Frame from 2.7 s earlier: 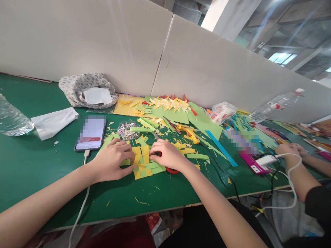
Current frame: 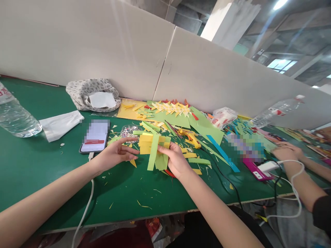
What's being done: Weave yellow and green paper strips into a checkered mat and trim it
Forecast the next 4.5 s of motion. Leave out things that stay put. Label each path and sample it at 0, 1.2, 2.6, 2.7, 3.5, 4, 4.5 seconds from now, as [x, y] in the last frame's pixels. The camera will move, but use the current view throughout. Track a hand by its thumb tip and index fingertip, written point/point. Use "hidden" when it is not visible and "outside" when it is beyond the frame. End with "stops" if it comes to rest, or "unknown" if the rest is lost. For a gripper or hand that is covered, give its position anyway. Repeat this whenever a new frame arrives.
yellow and green woven paper mat: [154, 151] [148, 167] [145, 171] stops
left hand: [134, 156]/[136, 140] [132, 161]/[140, 156] [135, 168]/[141, 163] [135, 168]/[141, 163] [135, 163]/[135, 159] [137, 159]/[131, 160] [133, 164]/[133, 162]
right hand: [157, 147]/[155, 141] [148, 163]/[146, 157] [143, 161]/[150, 171] [145, 157]/[147, 171] [149, 151]/[144, 146] [147, 158]/[150, 159] [132, 180]/[143, 172]

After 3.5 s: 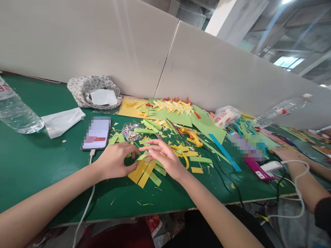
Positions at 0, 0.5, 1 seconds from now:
right hand: [151, 149]/[146, 144] [149, 156]/[152, 157] [133, 177]/[144, 170]

